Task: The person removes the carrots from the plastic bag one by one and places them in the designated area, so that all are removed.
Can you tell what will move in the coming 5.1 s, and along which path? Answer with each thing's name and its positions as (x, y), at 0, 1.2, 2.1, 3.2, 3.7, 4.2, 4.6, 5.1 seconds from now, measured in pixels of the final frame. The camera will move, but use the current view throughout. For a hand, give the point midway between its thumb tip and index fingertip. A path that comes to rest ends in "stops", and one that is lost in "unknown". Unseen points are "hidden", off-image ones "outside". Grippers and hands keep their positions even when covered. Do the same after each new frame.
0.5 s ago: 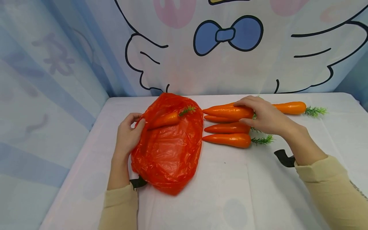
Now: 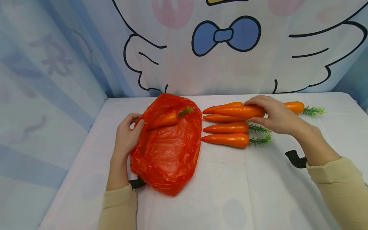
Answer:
orange carrot with green leaves: (242, 111) (267, 113) (285, 121) (285, 124) (285, 122) stops
right hand: (248, 113) (273, 115) (290, 121) (293, 124) (293, 122) (293, 119) stops

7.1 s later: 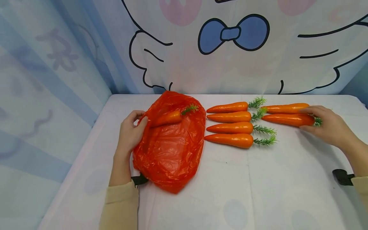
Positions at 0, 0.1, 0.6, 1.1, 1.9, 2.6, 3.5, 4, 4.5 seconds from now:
right hand: (301, 120) (300, 119) (287, 112) (267, 107) (225, 108) (196, 110) (175, 114) (169, 115) (168, 116)

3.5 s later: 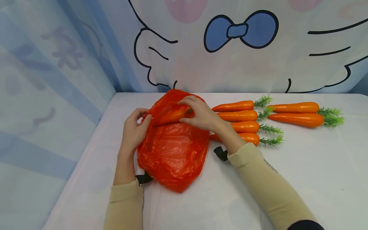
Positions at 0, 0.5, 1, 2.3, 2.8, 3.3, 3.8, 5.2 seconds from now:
orange carrot with green leaves: (173, 116) (172, 116) (170, 116) (169, 118) (170, 117) (174, 116) (179, 115) (227, 113)
right hand: (180, 112) (174, 114) (172, 115) (174, 117) (175, 117) (180, 115) (185, 115) (235, 114)

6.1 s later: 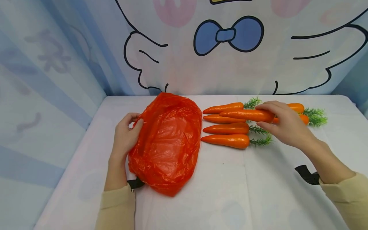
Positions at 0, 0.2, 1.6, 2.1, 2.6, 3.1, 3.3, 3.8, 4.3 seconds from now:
orange carrot with green leaves: (250, 115) (254, 115) (287, 125) (288, 131) stops
right hand: (257, 117) (261, 117) (294, 127) (294, 132) (299, 134) (302, 134) (301, 132) stops

